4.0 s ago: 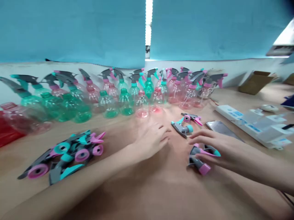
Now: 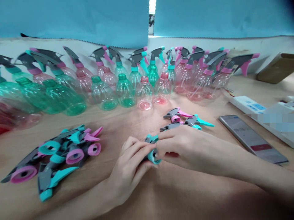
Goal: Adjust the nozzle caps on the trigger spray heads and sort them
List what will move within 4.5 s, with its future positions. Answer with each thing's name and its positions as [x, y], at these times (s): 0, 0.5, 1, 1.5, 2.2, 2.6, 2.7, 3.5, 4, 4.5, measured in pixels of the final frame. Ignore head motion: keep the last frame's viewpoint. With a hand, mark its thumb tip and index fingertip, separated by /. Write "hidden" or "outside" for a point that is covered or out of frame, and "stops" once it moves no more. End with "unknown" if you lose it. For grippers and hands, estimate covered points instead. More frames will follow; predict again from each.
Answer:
grey spray head with teal collar: [152, 152] [149, 146] [147, 145] [150, 152] [149, 147] [149, 147] [149, 147] stops
left hand: [154, 160]/[159, 157] [151, 155]/[155, 142] [148, 152]/[153, 142] [157, 161]/[157, 153] [151, 154]/[155, 140] [151, 154]/[154, 142] [151, 154]/[154, 143] [151, 152]/[154, 143] [153, 152]/[154, 141] [154, 154]/[156, 142]
right hand: [164, 153]/[165, 164] [158, 152]/[162, 158] [162, 154]/[161, 162] [163, 159]/[161, 164] [154, 157]/[158, 151] [160, 158]/[164, 151] [160, 157]/[161, 150] [162, 153]/[156, 164] [162, 143]/[175, 139] [161, 143]/[163, 146]

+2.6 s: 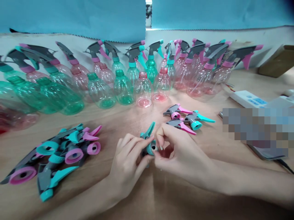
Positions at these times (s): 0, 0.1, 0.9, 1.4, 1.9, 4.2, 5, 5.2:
left hand: [151, 152]/[154, 140] [151, 151]/[154, 141] [151, 150]/[154, 140] [152, 150]/[153, 138] [154, 152]/[156, 139] [151, 152]/[156, 150] [154, 154]/[153, 147] [157, 157]/[154, 147]
right hand: [160, 156]/[164, 149] [161, 154]/[161, 148] [162, 151]/[156, 162] [162, 141]/[175, 137] [161, 141]/[163, 143] [161, 142]/[155, 150] [156, 148]/[150, 137] [157, 152]/[150, 139]

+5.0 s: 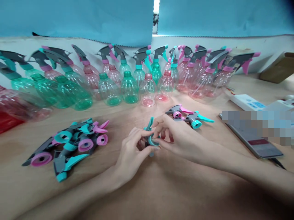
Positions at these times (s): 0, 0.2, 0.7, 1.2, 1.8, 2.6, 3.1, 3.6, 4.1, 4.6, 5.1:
grey spray head with teal collar: [150, 138] [152, 140] [151, 141] [119, 153] [74, 136] [90, 118] [94, 122] [102, 123] [107, 117] stops
grey spray head with pink collar: [173, 125] [173, 125] [173, 125] [173, 125] [173, 125] [173, 125] [173, 125] [173, 125] [173, 125] [179, 126] [177, 127]
grey spray head with pink collar: [40, 156] [40, 156] [40, 156] [40, 156] [40, 156] [40, 156] [38, 165] [46, 161] [49, 161] stops
grey spray head with teal collar: [63, 163] [63, 163] [63, 163] [63, 163] [63, 163] [63, 163] [63, 163] [68, 180] [73, 158] stops
left hand: [156, 147]/[155, 140] [159, 149]/[156, 140] [157, 149]/[156, 141] [124, 163]/[125, 147] [75, 144]/[82, 126] [81, 123]/[86, 120] [48, 142]/[59, 134] [60, 156]/[61, 142] [148, 156]/[154, 148] [171, 131]/[180, 124] [171, 133]/[176, 128]
right hand: [159, 140]/[154, 130] [159, 144]/[154, 132] [159, 145]/[154, 132] [140, 167]/[135, 156] [139, 157]/[136, 143] [98, 135]/[99, 127] [93, 134]/[88, 129] [87, 138]/[100, 132] [175, 129]/[171, 117] [180, 138]/[172, 120] [180, 130]/[174, 118]

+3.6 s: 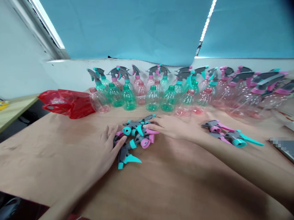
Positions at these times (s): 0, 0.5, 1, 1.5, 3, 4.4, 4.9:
grey spray head with pink collar: [220, 137] [220, 137] [232, 135] [231, 134] [209, 127] [205, 129] [204, 130]
grey spray head with teal collar: [125, 156] [139, 139] stops
left hand: [123, 137]/[121, 127] [192, 154]/[199, 149] [212, 140]/[222, 135] [212, 142]/[217, 138] [201, 139]/[196, 133] [196, 140]/[195, 132] [194, 140]/[194, 133]
right hand: [147, 127]/[148, 126] [218, 137]/[211, 126] [222, 148]/[212, 129] [225, 140]/[216, 128] [211, 136]/[216, 152] [205, 139]/[199, 136] [206, 142]/[203, 138]

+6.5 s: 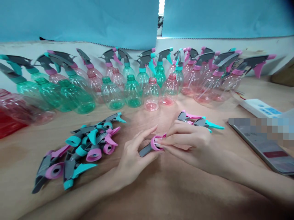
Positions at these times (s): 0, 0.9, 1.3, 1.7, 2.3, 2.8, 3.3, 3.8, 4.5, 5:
grey spray head with pink collar: [153, 145] [153, 145] [154, 146] [156, 149] [154, 148] [102, 130] [101, 117] stops
grey spray head with pink collar: [186, 117] [186, 117] [186, 117] [186, 117] [186, 117] [186, 117] [186, 117] [186, 117] [186, 117] [196, 118]
grey spray head with teal collar: [205, 124] [205, 124] [205, 124] [205, 124] [205, 124] [205, 124] [205, 124] [205, 124] [205, 124] [223, 130]
left hand: [161, 152]/[157, 127] [162, 153]/[158, 130] [161, 152]/[158, 132] [163, 156]/[160, 138] [163, 156]/[159, 139] [103, 139]/[100, 124] [80, 171]/[107, 144] [134, 178]/[159, 162] [178, 136]/[190, 128] [185, 125]/[193, 119]
right hand: [164, 145]/[157, 146] [169, 145]/[163, 150] [166, 144]/[160, 148] [169, 150]/[163, 150] [167, 151]/[160, 149] [162, 162]/[155, 158] [149, 171]/[145, 164] [188, 164]/[179, 157] [202, 131]/[197, 119] [201, 134]/[195, 126]

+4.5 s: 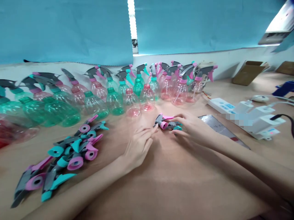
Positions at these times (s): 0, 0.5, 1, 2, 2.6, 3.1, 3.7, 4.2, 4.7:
grey spray head with pink collar: [162, 122] [164, 121] [151, 140] [132, 154] [131, 154] [131, 156] [132, 153] stops
grey spray head with teal collar: [175, 126] [176, 128] [179, 128] [162, 126] stops
left hand: [150, 137]/[161, 129] [161, 127]/[167, 121] [151, 143]/[151, 136] [134, 158]/[135, 164] [132, 156]/[137, 153] [132, 159]/[137, 147] [136, 157]/[136, 145] [136, 157]/[136, 146] [135, 158]/[135, 149]
right hand: [173, 131]/[169, 121] [172, 133]/[168, 127] [173, 131]/[171, 129] [136, 153]/[139, 156] [143, 156]/[138, 158] [137, 151]/[135, 160] [138, 141]/[141, 139] [134, 145]/[137, 143] [139, 148]/[139, 150]

